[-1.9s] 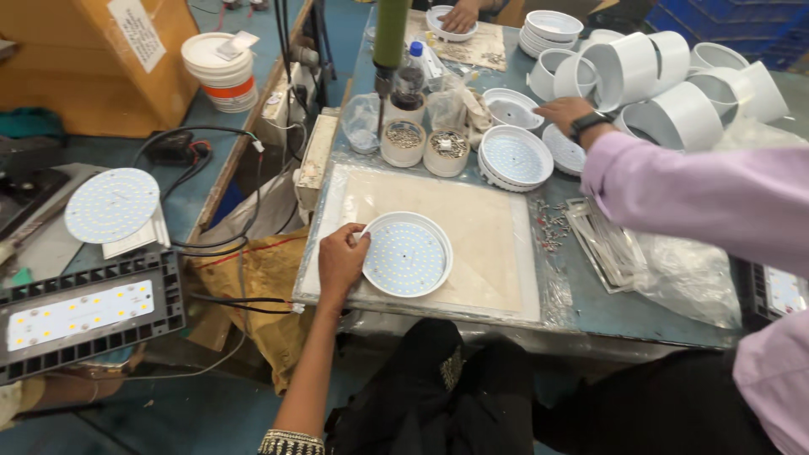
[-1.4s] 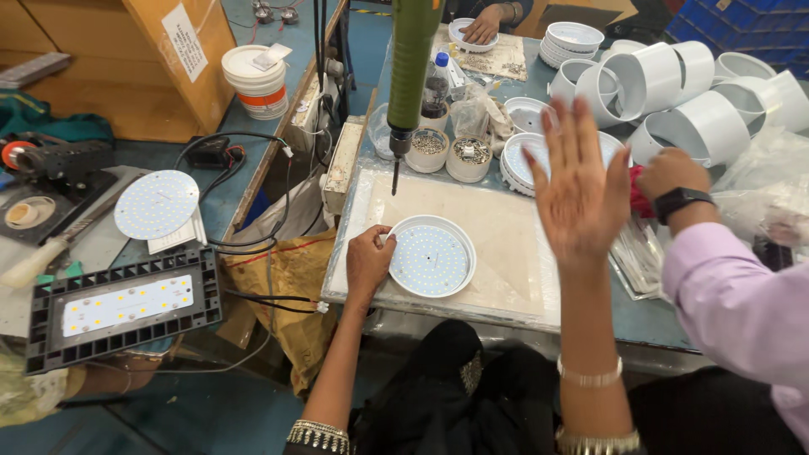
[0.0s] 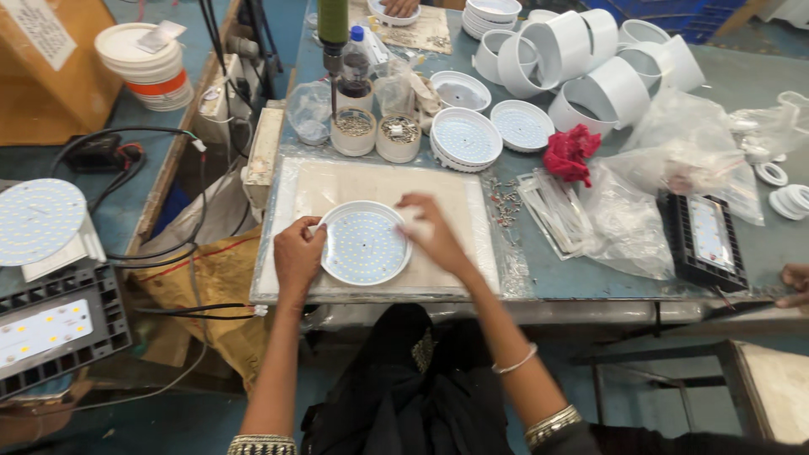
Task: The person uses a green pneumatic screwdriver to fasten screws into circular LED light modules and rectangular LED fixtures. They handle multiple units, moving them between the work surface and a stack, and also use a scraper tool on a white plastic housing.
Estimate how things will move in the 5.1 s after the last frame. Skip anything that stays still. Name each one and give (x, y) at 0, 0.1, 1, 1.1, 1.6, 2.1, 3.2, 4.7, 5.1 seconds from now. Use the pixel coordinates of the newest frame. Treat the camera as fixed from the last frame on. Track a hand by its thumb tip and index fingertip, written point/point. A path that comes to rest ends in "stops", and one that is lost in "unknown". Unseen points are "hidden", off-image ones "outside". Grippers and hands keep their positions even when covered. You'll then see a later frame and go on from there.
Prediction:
round white LED module: (364, 244) (365, 244) (363, 244) (363, 244) (363, 243) (375, 229) (409, 214) (455, 72) (459, 77)
left hand: (324, 226)/(321, 222) (323, 225)/(320, 222) (315, 223)/(314, 221) (315, 222)/(313, 221) (316, 221)/(315, 220) (330, 206)/(329, 203) (320, 211)/(327, 218) (328, 242)/(333, 249) (327, 224)/(331, 232)
right hand: (399, 226)/(400, 202) (382, 261)/(389, 225) (382, 292)/(386, 245) (382, 291)/(387, 245) (382, 290)/(388, 247) (394, 271)/(396, 236) (459, 234)/(440, 226) (451, 76)/(469, 70) (391, 231)/(395, 240)

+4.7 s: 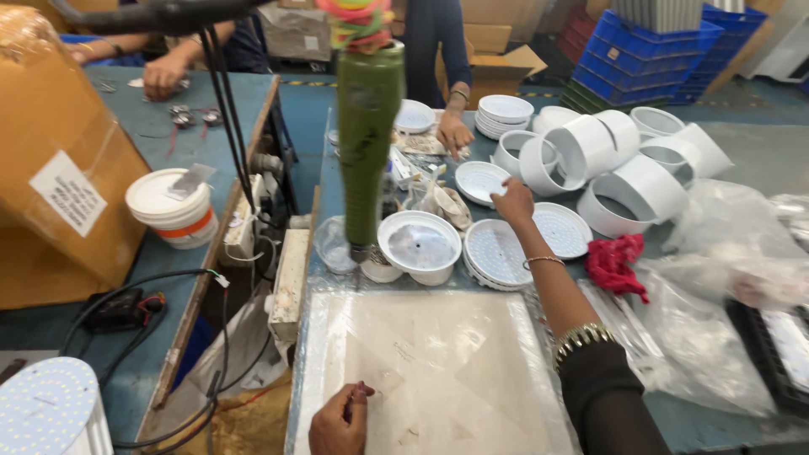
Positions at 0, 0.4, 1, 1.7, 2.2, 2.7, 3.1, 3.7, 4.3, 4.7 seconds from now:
left hand: (362, 387)/(367, 392) (363, 375)/(366, 379) (360, 371)/(364, 377) (358, 371)/(365, 379) (366, 380)/(371, 388) (358, 378)/(371, 385) (359, 381)/(372, 391) (359, 387)/(357, 411) outside outside
right hand: (480, 188)/(497, 179) (435, 374)/(440, 382) (445, 358)/(445, 371) (456, 350)/(451, 361) (458, 358)/(454, 369) (460, 360)/(455, 370) (475, 359)/(468, 368) (482, 354)/(473, 363) (479, 346)/(476, 353) (479, 341)/(475, 347)

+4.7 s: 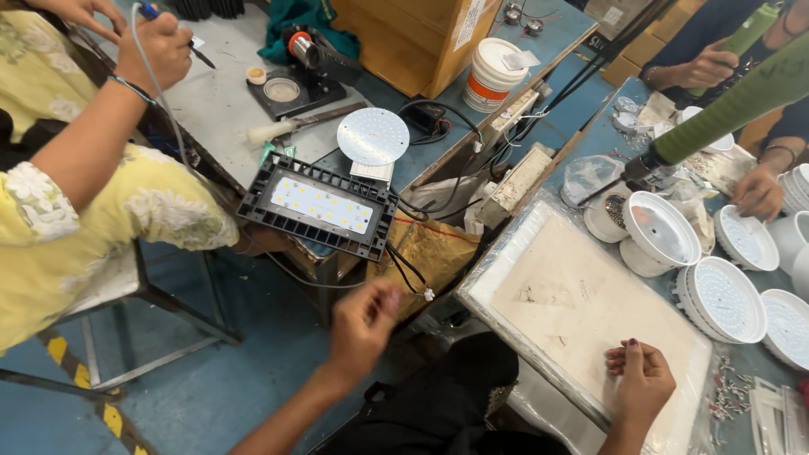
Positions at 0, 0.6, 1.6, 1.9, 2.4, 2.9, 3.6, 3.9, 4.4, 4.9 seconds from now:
black rectangular LED fixture: (321, 206) (322, 205) (567, 338) stops
green pneumatic screwdriver: (733, 107) (733, 107) (733, 107) (733, 107) outside outside outside outside outside outside
left hand: (390, 300)/(393, 300) (261, 164)/(260, 154) (536, 316)/(521, 273) (538, 278)/(537, 252) (527, 275)/(535, 273) (524, 277)/(533, 276) (521, 276)/(530, 275) (521, 277)/(530, 275) (534, 293)/(547, 281) (533, 293)/(546, 282)
right hand: (633, 343)/(623, 345) (370, 258)/(389, 232) (632, 385)/(652, 378) (715, 218)/(774, 195) (802, 186)/(756, 158) outside/(800, 309) outside/(785, 315) outside/(787, 316) (747, 319)/(772, 324) (745, 308)/(766, 309)

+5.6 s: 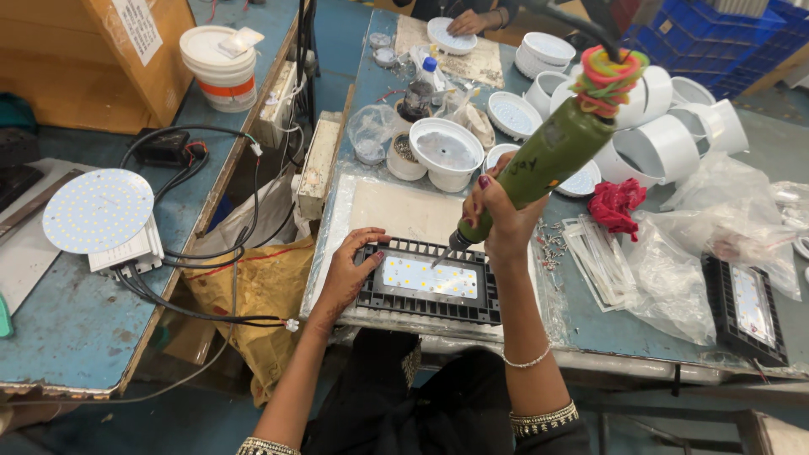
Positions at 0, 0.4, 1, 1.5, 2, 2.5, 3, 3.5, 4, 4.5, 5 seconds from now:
green pneumatic screwdriver: (546, 158) (537, 161) (525, 155) (501, 150) (506, 150) (512, 155) (516, 155) (503, 152) (473, 135) (482, 128) (528, 168)
left hand: (381, 258)/(386, 242) (381, 259)/(388, 244) (381, 258)/(388, 242) (383, 258)/(389, 242) (382, 258)/(389, 242) (383, 258)/(389, 243) (384, 259)/(390, 242) (384, 258)/(390, 243) (393, 263)/(399, 247) (397, 262)/(398, 254) (392, 264)/(391, 257)
right hand: (485, 180)/(496, 170) (477, 183)/(491, 173) (471, 178)/(485, 167) (441, 169)/(457, 158) (444, 175)/(459, 163) (449, 175)/(467, 162) (451, 177)/(468, 162) (440, 179)/(455, 165) (423, 164)/(434, 157) (436, 158)/(442, 160) (477, 191)/(482, 195)

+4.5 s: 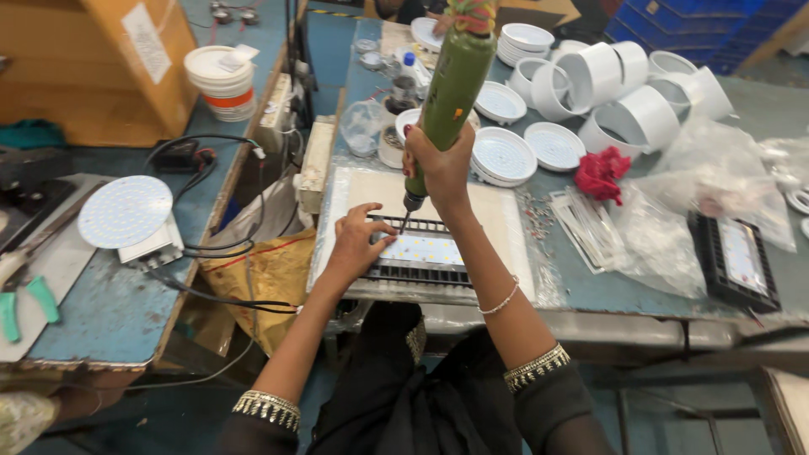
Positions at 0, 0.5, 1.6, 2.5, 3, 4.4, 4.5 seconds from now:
green pneumatic screwdriver: (449, 101) (493, 132) (565, 175) (567, 184) (585, 188) (601, 139) (591, 138)
left hand: (394, 242)/(395, 235) (389, 243)/(389, 238) (446, 247)/(439, 241) (444, 237)/(442, 235) (383, 135)/(383, 133) (400, 234)/(384, 215) (401, 234)/(385, 215)
right hand: (410, 132)/(417, 133) (449, 157)/(455, 161) (522, 198)/(529, 210) (525, 203)/(528, 207) (540, 208)/(549, 201) (537, 164)/(555, 147) (529, 165)/(548, 148)

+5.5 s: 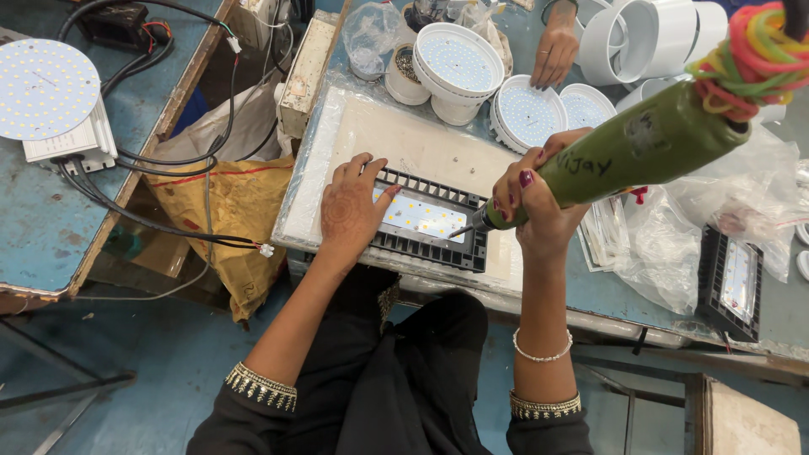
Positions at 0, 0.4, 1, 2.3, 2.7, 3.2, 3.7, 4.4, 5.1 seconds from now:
black rectangular LED fixture: (422, 219) (419, 220) (417, 221) (409, 220) (406, 219) (406, 218) (407, 218) (411, 225) (419, 227)
green pneumatic screwdriver: (609, 154) (609, 140) (572, 108) (561, 95) (523, 83) (523, 82) (504, 91) (562, 29) outside
left hand: (397, 191)/(381, 162) (399, 189)/(382, 161) (401, 188)/(384, 159) (368, 185)/(369, 155) (368, 187)/(375, 162) (368, 187)/(377, 166) (367, 186)/(376, 168) (365, 178)/(375, 167) (398, 222)/(396, 194)
right hand: (527, 171)/(551, 153) (524, 162)/(550, 141) (489, 137)/(512, 116) (472, 122)/(496, 104) (440, 116)/(462, 97) (438, 122)/(461, 100) (421, 137)/(439, 111) (491, 75)/(498, 48) (523, 24)/outside

